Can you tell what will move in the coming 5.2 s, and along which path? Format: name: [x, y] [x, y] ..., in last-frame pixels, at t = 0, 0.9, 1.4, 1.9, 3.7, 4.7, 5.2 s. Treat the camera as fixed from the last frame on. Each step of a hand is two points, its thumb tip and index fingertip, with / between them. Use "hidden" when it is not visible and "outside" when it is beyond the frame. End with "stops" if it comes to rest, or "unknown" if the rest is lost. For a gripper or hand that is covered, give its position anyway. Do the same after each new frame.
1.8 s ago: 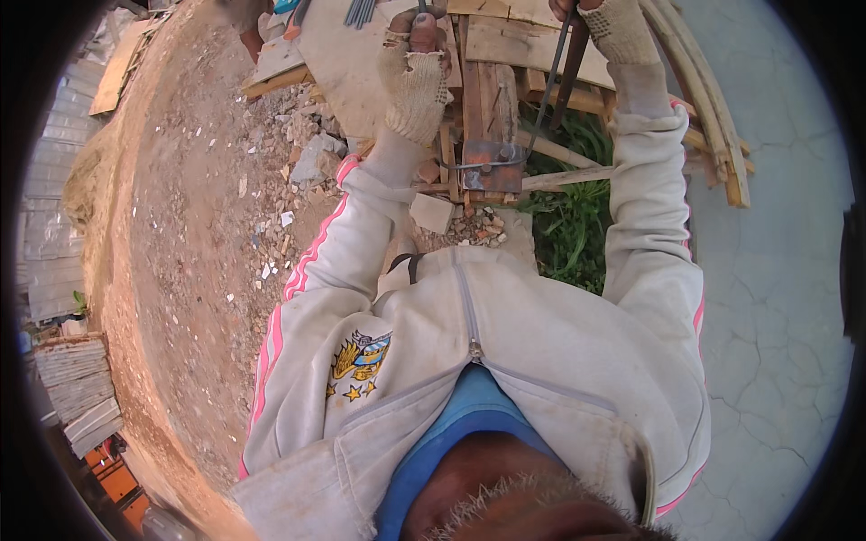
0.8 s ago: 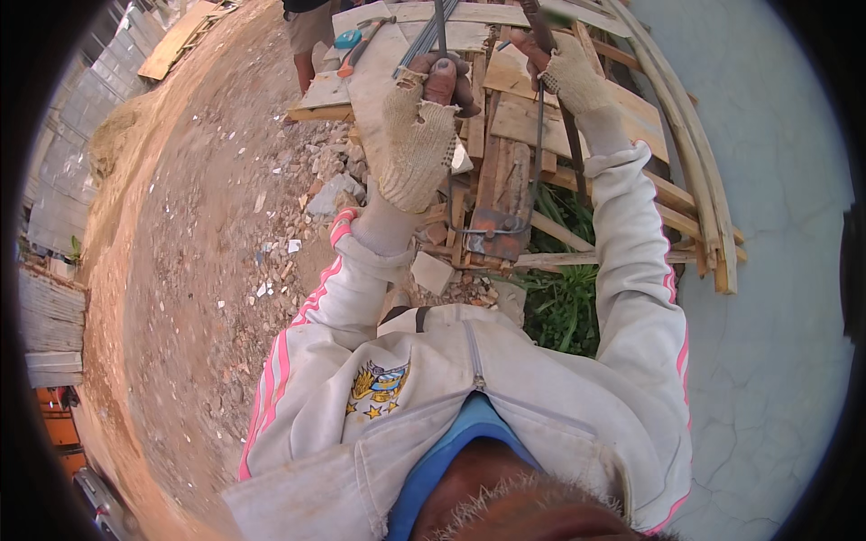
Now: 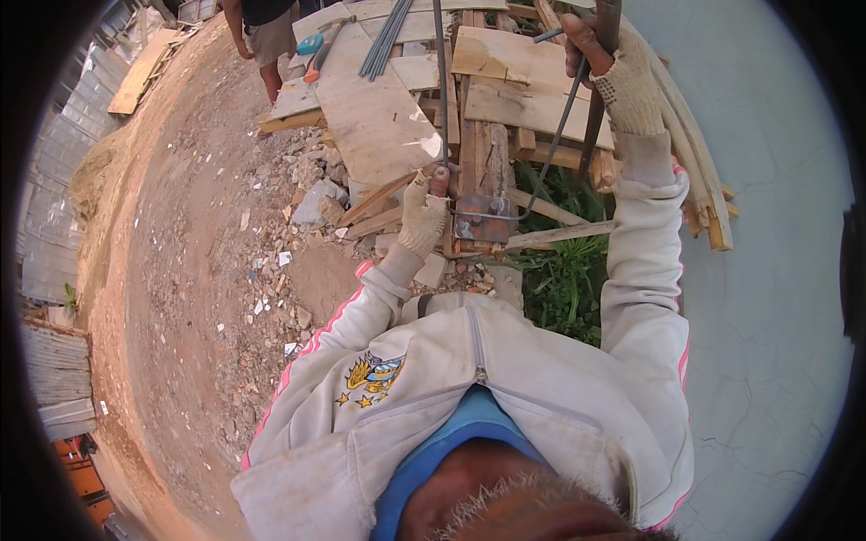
bent steel rebar stirrup: [490, 216] [458, 68] [502, 101] [515, 120] [525, 178] [517, 190] [515, 191]
rusty rebar bending bar: [604, 68] [650, 319] [506, 355] [497, 332] [520, 349] [527, 326] [539, 318]
left hand: [450, 163]/[461, 164] [426, 55]/[450, 56] [476, 76]/[486, 55] [478, 135]/[485, 116] [498, 138]/[505, 121] [503, 146]/[522, 115] [503, 146]/[525, 115]
right hand: [589, 17]/[594, 26] [603, 279]/[615, 279] [481, 342]/[483, 352] [464, 324]/[465, 334] [495, 364]/[496, 378] [522, 333]/[537, 342] [532, 323]/[550, 331]

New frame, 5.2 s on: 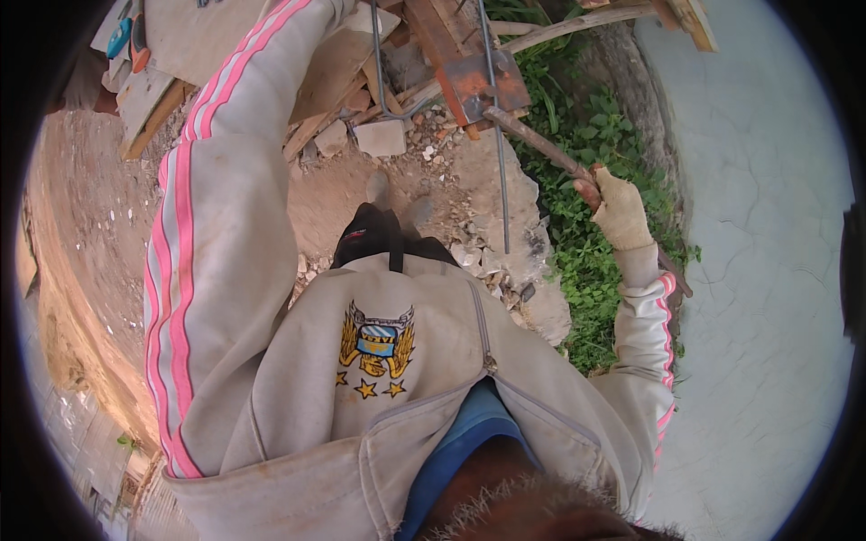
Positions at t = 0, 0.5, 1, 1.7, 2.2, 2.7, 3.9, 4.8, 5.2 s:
bent steel rebar stirrup: [484, 34] [483, 28] [486, 35] [427, 60] [433, 49] [435, 5] [436, 2] [439, 8] [442, 10]
rusty rebar bending bar: [579, 173] [577, 181] [566, 185] [525, 244] [500, 258] [481, 264] [462, 293] [424, 292] [421, 288]
left hand: outside outside outside outside outside [416, 115]/[417, 70] [404, 144]/[404, 122] [407, 137]/[415, 117] [407, 133]/[419, 114]
right hand: [576, 183]/[593, 183] [602, 224]/[620, 225] [628, 278]/[631, 270] [488, 368]/[494, 366] [462, 355]/[467, 366] [451, 354]/[457, 363] [422, 372]/[428, 387] [372, 351]/[380, 370] [368, 356]/[377, 356]

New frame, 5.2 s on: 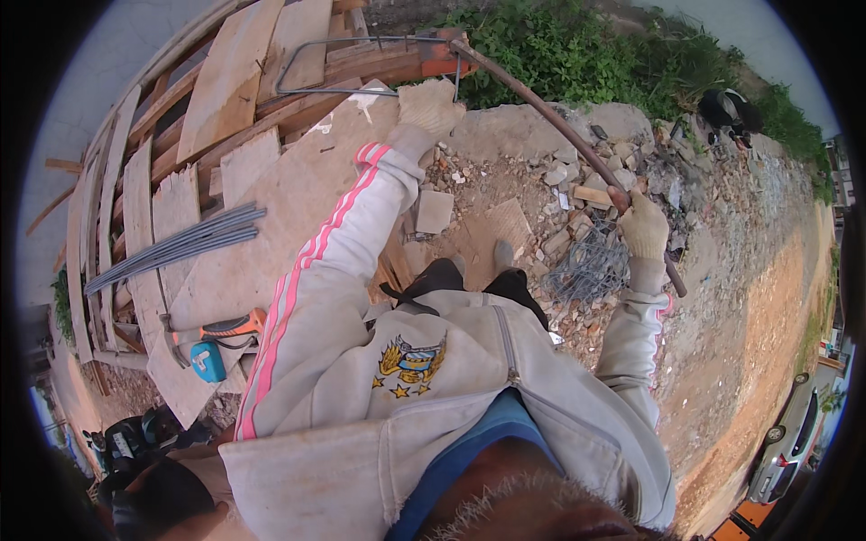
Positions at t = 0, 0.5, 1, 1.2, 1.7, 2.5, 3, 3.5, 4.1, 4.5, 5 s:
bent steel rebar stirrup: [372, 62] [371, 64] [369, 64] [374, 63] [367, 64] [388, 72] [398, 65] [378, 43] [399, 110] stops
rusty rebar bending bar: [579, 143] [581, 148] [570, 154] [576, 155] [570, 138] [518, 108] [474, 81] [509, 62] [483, 34] [468, 36] [466, 38]
left hand: [460, 108]/[445, 102] [462, 114]/[443, 104] [456, 105]/[446, 98] [457, 100]/[447, 95] [460, 102]/[449, 102] [345, 53]/[336, 43] [336, 46]/[336, 41] [309, 26]/[304, 23] [344, 137]/[337, 140] [350, 159]/[342, 160] [378, 92]/[368, 87]
right hand: [629, 205]/[630, 202] [616, 189]/[629, 198] [610, 202]/[619, 208] [606, 202]/[621, 213] [609, 199]/[628, 214] [511, 160]/[519, 173] [450, 107]/[451, 119] [481, 78]/[479, 89] [469, 45]/[475, 50] [461, 49]/[467, 54] [460, 53]/[469, 55]

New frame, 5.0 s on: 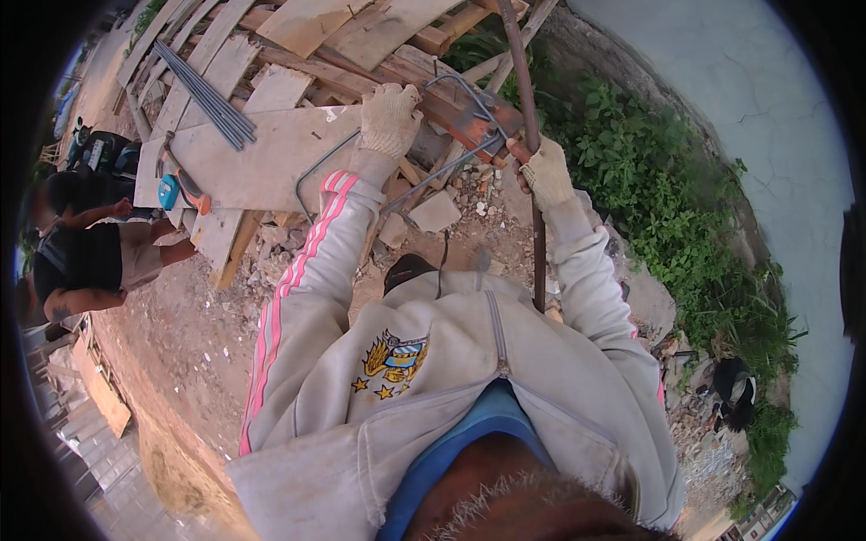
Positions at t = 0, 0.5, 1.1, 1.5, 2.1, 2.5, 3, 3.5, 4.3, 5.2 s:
rusty rebar bending bar: [532, 133] [534, 130] [586, 192] [568, 234] [556, 228] [587, 218] [615, 195] [623, 169] [621, 161] [597, 206]
left hand: [412, 113]/[408, 102] [417, 113]/[417, 101] [418, 110]/[419, 98] [418, 109]/[417, 97] [457, 165]/[425, 95] [446, 173]/[438, 112] [446, 170]/[435, 117] [444, 163]/[432, 117] [425, 166]/[428, 119] [450, 168]/[427, 122]
right hand: [508, 142]/[518, 150] [511, 145]/[517, 151] [593, 282]/[605, 292] [602, 320]/[615, 326] [600, 311]/[608, 312] [628, 290]/[641, 299] [661, 229]/[678, 234] [678, 184]/[683, 180] [676, 172]/[679, 167] [643, 248]/[643, 241]

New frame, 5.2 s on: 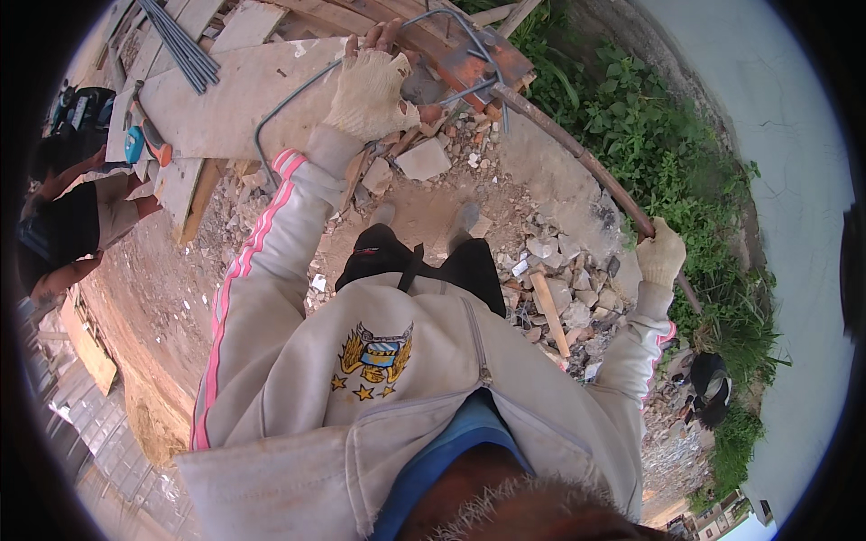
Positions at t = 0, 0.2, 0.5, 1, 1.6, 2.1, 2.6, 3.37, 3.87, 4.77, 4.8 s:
bent steel rebar stirrup: [386, 81] [384, 82] [381, 82] [402, 76] [384, 68] [421, 77] [416, 75] [389, 78] [385, 76] [411, 91] [416, 89]
rusty rebar bending bar: [602, 176] [573, 195] [577, 206] [498, 268] [496, 269] [461, 288] [474, 275] [433, 282] [377, 246] [342, 280] [350, 287]
left hand: [436, 112]/[413, 59] [439, 110]/[420, 66] [449, 111]/[440, 88] [463, 120]/[462, 94] [433, 107]/[437, 84] [469, 128]/[470, 112] [459, 126]/[464, 116] [429, 145]/[439, 117] [415, 118]/[422, 91] [406, 49]/[403, 31] [409, 48]/[406, 29]
right hand: [648, 232]/[649, 224] [602, 261]/[607, 258] [584, 277]/[588, 269] [476, 293]/[488, 310] [461, 392]/[472, 395] [387, 399]/[388, 414] [390, 401]/[387, 415] [351, 403]/[346, 411] [277, 332]/[276, 342] [267, 352]/[275, 365] [271, 356]/[278, 366]

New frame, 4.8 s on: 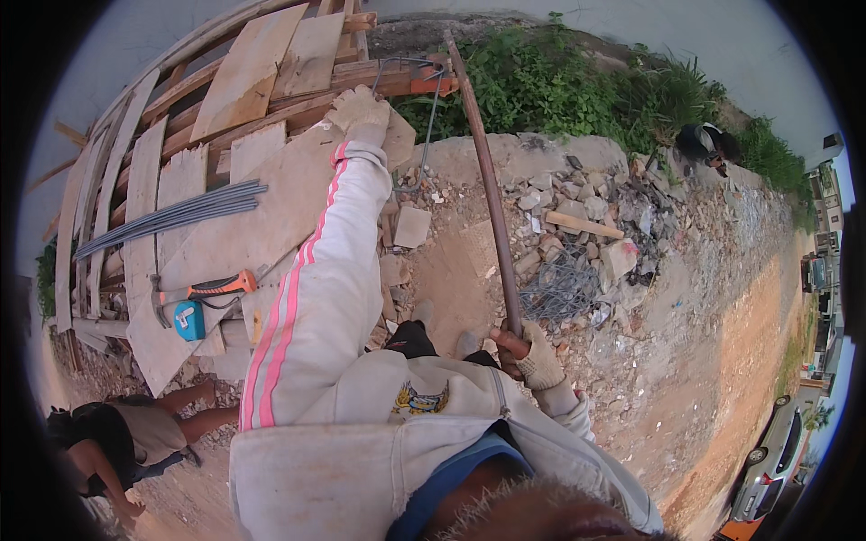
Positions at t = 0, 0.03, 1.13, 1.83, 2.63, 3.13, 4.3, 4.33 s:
bent steel rebar stirrup: [399, 122] [400, 119] [507, 171] hidden hidden hidden hidden hidden
rusty rebar bending bar: [491, 189] [498, 188] [567, 295] [553, 386] hidden hidden hidden hidden
left hand: [379, 99]/[365, 96] [379, 98]/[365, 94] [493, 178]/[492, 172] [613, 265]/[610, 256] [290, 145]/[271, 151] [184, 212]/[172, 229] [186, 223]/[176, 233] [186, 224]/[177, 233]
right hand: [493, 332]/[507, 344] [498, 332]/[509, 343] [546, 348]/[544, 358] [535, 420]/[533, 426] [579, 232]/[583, 232] [544, 119]/[550, 118] [516, 84]/[523, 82] [516, 84]/[523, 83]

